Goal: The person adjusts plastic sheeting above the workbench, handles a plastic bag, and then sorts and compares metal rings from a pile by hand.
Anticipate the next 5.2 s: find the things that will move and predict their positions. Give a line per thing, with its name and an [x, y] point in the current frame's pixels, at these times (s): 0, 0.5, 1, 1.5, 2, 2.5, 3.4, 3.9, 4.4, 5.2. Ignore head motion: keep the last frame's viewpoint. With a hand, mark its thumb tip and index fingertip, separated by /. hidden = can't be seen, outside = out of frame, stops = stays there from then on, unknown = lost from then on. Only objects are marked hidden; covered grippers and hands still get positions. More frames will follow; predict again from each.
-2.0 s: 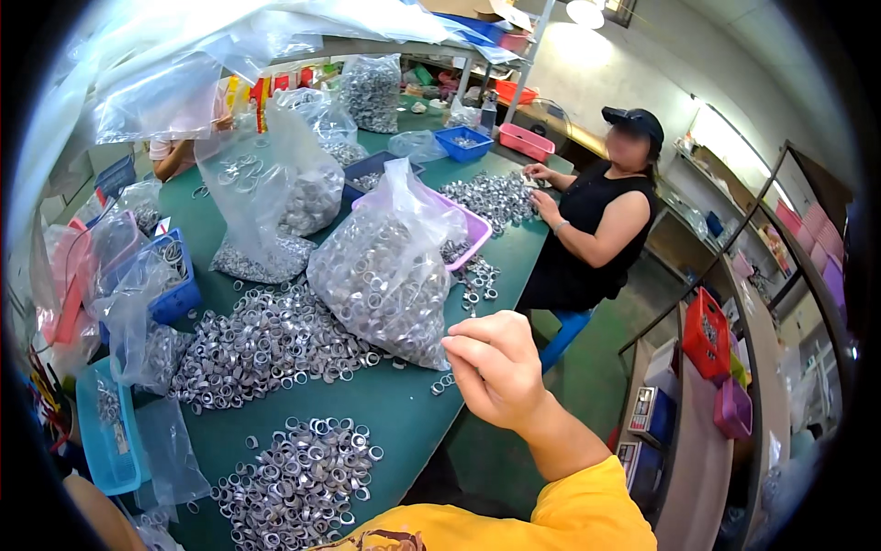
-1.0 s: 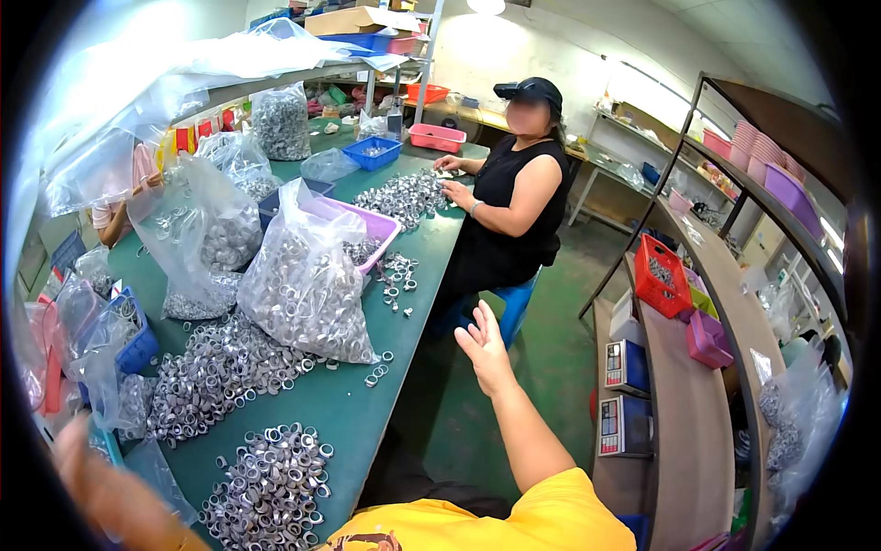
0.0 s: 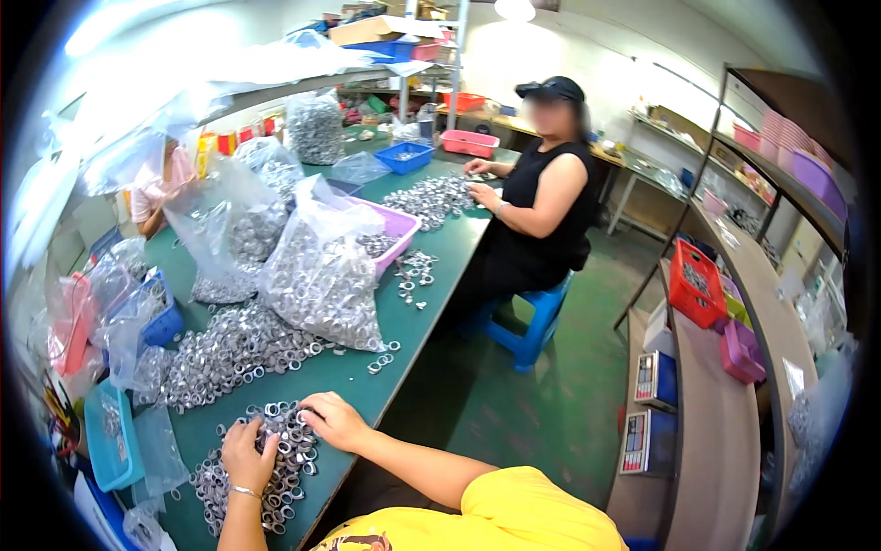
left hand: [273, 440]/[257, 424] [285, 439]/[267, 425] [288, 428]/[271, 417] [292, 423]/[275, 415] [293, 421]/[277, 414] [290, 424]/[273, 415] [287, 434]/[271, 424] [300, 437]/[283, 425] [278, 439]/[265, 427] [265, 446]/[255, 428]
right hand: [304, 415]/[303, 406] [320, 411]/[318, 407] [329, 399]/[328, 398] [335, 391]/[334, 391] [334, 385]/[334, 386] [332, 387]/[334, 390] [333, 404]/[334, 401] [346, 398]/[345, 396] [333, 404]/[330, 401] [298, 362]/[300, 349]

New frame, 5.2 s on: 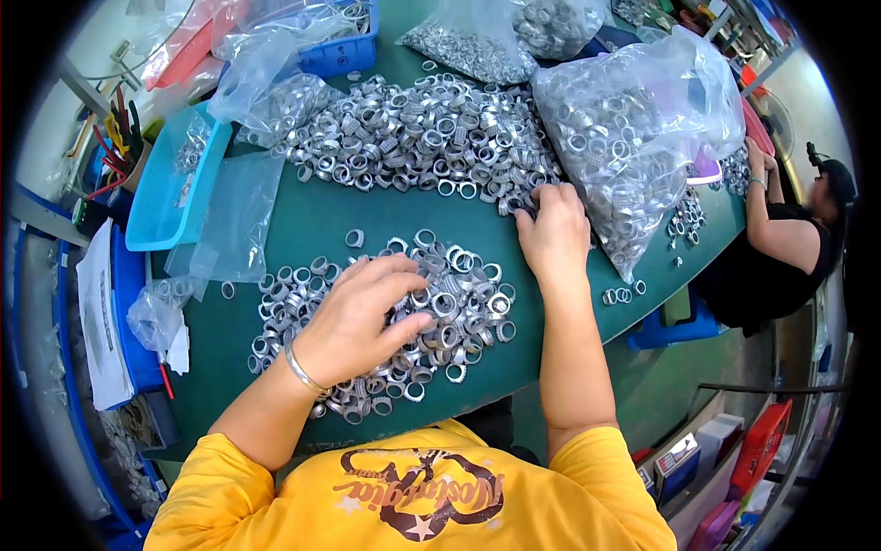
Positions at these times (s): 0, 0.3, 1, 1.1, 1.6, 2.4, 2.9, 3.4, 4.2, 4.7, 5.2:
studded silver ring: hidden [530, 202] [509, 214] [509, 215] [503, 219] [515, 216] hidden hidden hidden hidden hidden
studded silver ring: hidden hidden [463, 151] [468, 179] [482, 205] [483, 219] [478, 216] [236, 41] hidden hidden hidden
left hand: [419, 318]/[422, 283] [427, 168]/[430, 151] [461, 162]/[458, 145] [468, 192]/[467, 165] [474, 221]/[480, 193] [473, 234]/[485, 211] [472, 229]/[469, 211] [236, 40]/[231, 34] [444, 205]/[446, 192] [448, 205]/[443, 203] [438, 210]/[432, 179]
right hand: [523, 213]/[537, 201] [531, 210]/[541, 209] [509, 210]/[498, 204] [508, 210]/[497, 205] [502, 215]/[490, 209] [510, 210]/[514, 199] [501, 219]/[498, 211] [513, 210]/[517, 199] [529, 204]/[529, 196] [504, 212]/[500, 203] [503, 216]/[501, 207]

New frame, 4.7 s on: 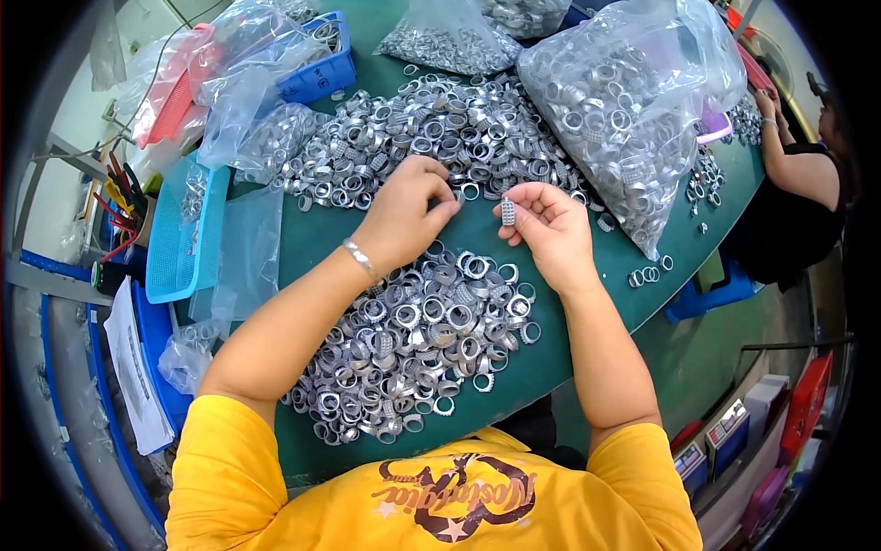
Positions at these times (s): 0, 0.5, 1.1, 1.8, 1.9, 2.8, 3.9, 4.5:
studded silver ring: [508, 211] [511, 213] [481, 279] hidden hidden hidden hidden hidden
studded silver ring: hidden [433, 206] [455, 215] [463, 217] [465, 222] hidden hidden hidden
studded silver ring: hidden hidden hidden [503, 216] [500, 222] [484, 232] hidden hidden
left hand: [452, 207]/[446, 206] [438, 216]/[427, 184] [455, 235]/[451, 200] [456, 233]/[457, 201] [456, 237]/[460, 205] [475, 253]/[474, 218] [431, 200]/[421, 192] [422, 200]/[422, 196]
right hand: [510, 204]/[504, 196] [510, 209]/[506, 200] [494, 269]/[479, 272] [504, 215]/[500, 203] [498, 221]/[490, 209] [489, 228]/[490, 211] [473, 210]/[481, 209] [467, 206]/[462, 193]

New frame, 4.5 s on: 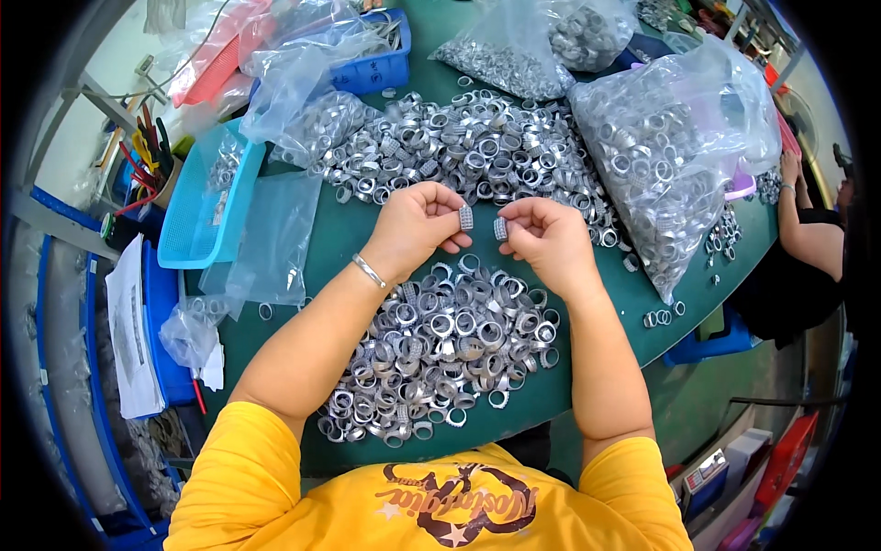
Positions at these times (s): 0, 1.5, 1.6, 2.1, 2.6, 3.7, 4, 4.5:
studded silver ring: hidden hidden hidden [435, 230] [454, 249] [431, 234] [417, 276] [400, 266]
studded silver ring: hidden hidden hidden [447, 227] [466, 248] hidden hidden hidden
left hand: [465, 214]/[465, 210] [398, 199]/[393, 188] [399, 196]/[395, 188] [436, 223]/[440, 218] [451, 243]/[450, 243] [426, 232]/[428, 224] [405, 261]/[414, 259] [349, 250]/[341, 230]
right hand: [508, 227]/[504, 214] [491, 248]/[485, 238] [491, 243]/[487, 234] [481, 241]/[470, 215] [464, 263]/[463, 234] [494, 255]/[475, 249] [492, 257]/[472, 250] [483, 251]/[472, 231]

